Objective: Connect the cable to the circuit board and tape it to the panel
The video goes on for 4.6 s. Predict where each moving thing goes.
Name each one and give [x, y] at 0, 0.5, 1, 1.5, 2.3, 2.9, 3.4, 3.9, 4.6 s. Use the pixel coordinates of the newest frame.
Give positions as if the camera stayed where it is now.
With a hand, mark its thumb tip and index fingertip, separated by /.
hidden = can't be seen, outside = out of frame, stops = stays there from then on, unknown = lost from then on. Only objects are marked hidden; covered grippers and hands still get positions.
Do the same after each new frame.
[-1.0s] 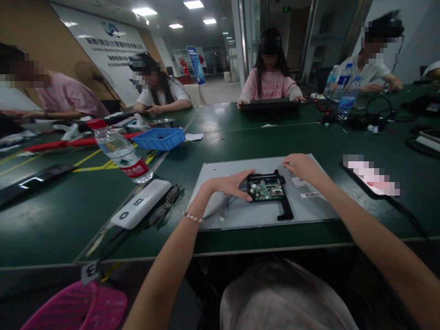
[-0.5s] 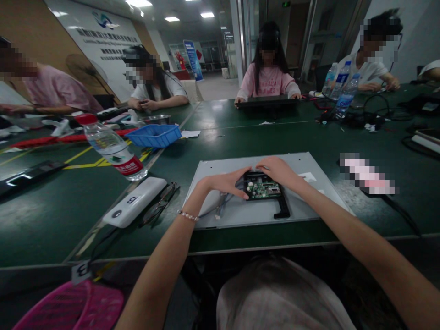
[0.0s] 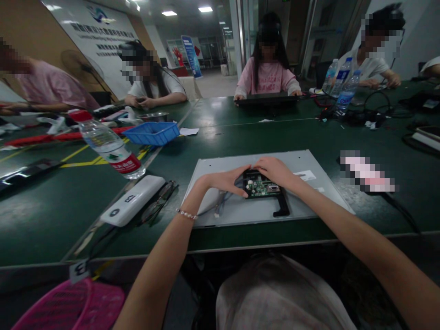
long white tape strip: hidden hidden hidden hidden [223, 179] [223, 179] [223, 181] [223, 183] [231, 189]
short white tape piece: [294, 178] [294, 178] [294, 178] [294, 178] [282, 185] stops
small white tape piece: [263, 166] [253, 168] stops
left hand: [246, 198]/[253, 165] [246, 198]/[252, 165] [245, 199]/[251, 163] [264, 188]/[270, 166] [276, 193]/[283, 179] [278, 197]/[286, 189] [264, 179]/[270, 170] [222, 176]/[227, 171] [222, 178]/[222, 181]
right hand: [257, 168]/[253, 170] [258, 171]/[250, 171] [288, 166]/[283, 166] [296, 179]/[290, 178] [287, 184]/[282, 182] [288, 188]/[284, 188] [288, 184]/[284, 184] [284, 183]/[280, 184] [272, 182]/[264, 177]

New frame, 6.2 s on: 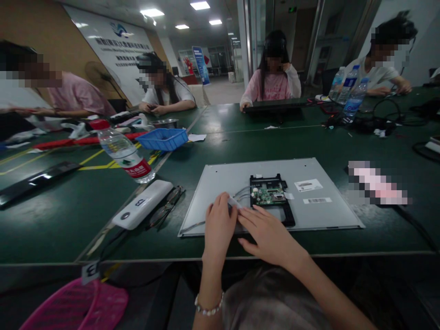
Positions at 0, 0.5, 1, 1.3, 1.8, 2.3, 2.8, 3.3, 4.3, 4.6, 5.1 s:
long white tape strip: [234, 203] [234, 203] [232, 201] [234, 202] [233, 201] [231, 197] [225, 187] [225, 189] [229, 192] stops
short white tape piece: [289, 196] [289, 196] [289, 196] [289, 196] [289, 195] [288, 194] [299, 184] stops
small white tape piece: [258, 176] [258, 176] [258, 176] [258, 176] [258, 176] [258, 176] [258, 176] [258, 176] [289, 170] stops
left hand: [233, 206]/[233, 197] [234, 206]/[232, 198] [236, 207]/[232, 198] [238, 207]/[233, 198] [238, 206]/[229, 190] [242, 212]/[245, 204] [226, 196]/[231, 192] [229, 200]/[231, 195] [231, 190]/[233, 180] [259, 197]/[265, 169] [256, 206]/[262, 173]
right hand: [241, 241]/[235, 218] [244, 236]/[236, 218] [245, 234]/[237, 219] [247, 231]/[238, 220] [284, 207]/[272, 201] [291, 196]/[286, 192] [302, 184]/[301, 181] [272, 179]/[268, 174] [294, 167]/[287, 163] [290, 174]/[285, 171] [288, 168]/[282, 168]

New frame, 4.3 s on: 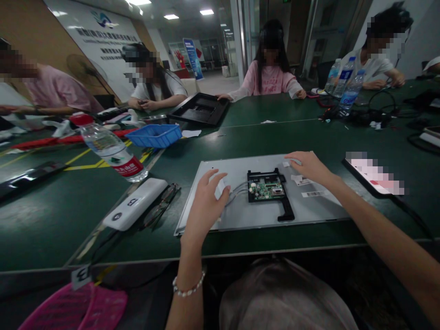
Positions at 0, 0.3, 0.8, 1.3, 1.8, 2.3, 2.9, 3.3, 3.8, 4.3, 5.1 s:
short white tape piece: [297, 180] [297, 180] [297, 180] [297, 180] [297, 180] [297, 180] [297, 180] [296, 178] [289, 188] stops
small white tape piece: [286, 164] [285, 165] [284, 162] hidden hidden hidden [271, 170] stops
left hand: [228, 187]/[229, 176] [256, 192]/[262, 164] [254, 202]/[259, 168] [253, 204]/[259, 170] [254, 204]/[258, 170] [253, 204]/[258, 169] [253, 204]/[258, 169] [253, 205]/[259, 170] [280, 209]/[289, 182] [282, 205]/[289, 192] [279, 203]/[287, 193]
right hand: [292, 161]/[284, 158] [288, 168]/[283, 166] [285, 162]/[280, 163] [274, 169]/[269, 171] [273, 172]/[269, 174] [272, 172]/[269, 175] [301, 176]/[297, 170] [301, 179]/[295, 176] [292, 188]/[283, 183] [293, 188]/[282, 183] [293, 191]/[288, 192]

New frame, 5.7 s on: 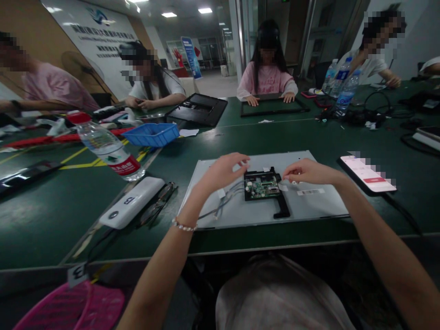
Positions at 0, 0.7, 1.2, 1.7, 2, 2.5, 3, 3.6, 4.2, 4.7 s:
long white tape strip: [221, 192] [220, 189] [226, 196] [227, 195] [226, 195] [232, 200] [231, 199] [232, 201] [232, 200] [229, 197]
left hand: [248, 167]/[251, 163] [221, 179]/[219, 180] [225, 187]/[223, 187] [224, 192]/[224, 191] [220, 179]/[217, 180] [230, 203]/[228, 200] [231, 202]/[225, 202] [224, 198]/[218, 204] [219, 197]/[213, 203] [216, 179]/[208, 187]
right hand: [288, 180]/[284, 183] [279, 178]/[275, 180] [253, 203]/[241, 189] [245, 230]/[232, 208] [245, 231]/[234, 210] [242, 228]/[234, 211] [241, 229]/[235, 211] [242, 230]/[240, 215] [243, 230]/[242, 217] [249, 214]/[247, 211]

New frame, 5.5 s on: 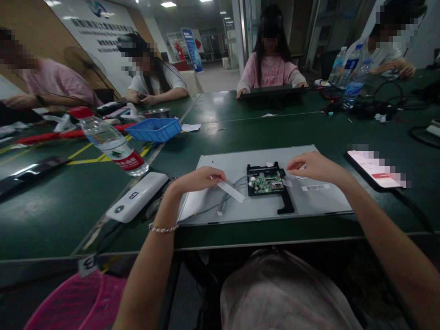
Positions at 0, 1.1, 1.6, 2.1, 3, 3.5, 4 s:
long white tape strip: [232, 192] [219, 183] [219, 184] [219, 184] [218, 191] hidden hidden
short white tape piece: [287, 182] [298, 174] stops
small white tape piece: [269, 164] [269, 164] [270, 164] [282, 149] [284, 164] hidden hidden
left hand: [222, 181]/[224, 185] [216, 165]/[220, 164] [219, 169]/[222, 169] [219, 169]/[222, 169] [230, 167]/[233, 161] [268, 182]/[271, 162] [256, 196]/[257, 161]
right hand: [292, 171]/[288, 173] [303, 160]/[304, 159] [274, 174]/[266, 172] [287, 154]/[278, 151] [285, 167]/[282, 166] stops

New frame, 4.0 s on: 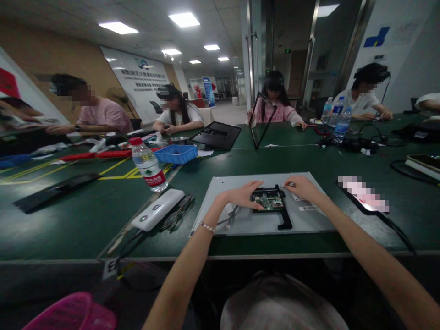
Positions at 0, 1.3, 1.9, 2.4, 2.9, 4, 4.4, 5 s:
short white tape piece: [297, 194] [297, 194] [297, 194] [297, 194] [297, 194] [292, 194] [289, 198] [290, 203]
left hand: [262, 210]/[263, 182] [257, 213]/[260, 182] [257, 213]/[260, 184] [258, 213]/[260, 184] [260, 215]/[263, 184] [283, 210]/[289, 195] [282, 206]/[288, 196] [283, 209]/[287, 204]
right hand: [287, 187]/[284, 188] [265, 184]/[261, 185] [265, 186]/[261, 187] [265, 188]/[261, 188] [286, 185]/[281, 183] [296, 193]/[295, 192] [292, 198]/[289, 195] [289, 201]/[289, 201]

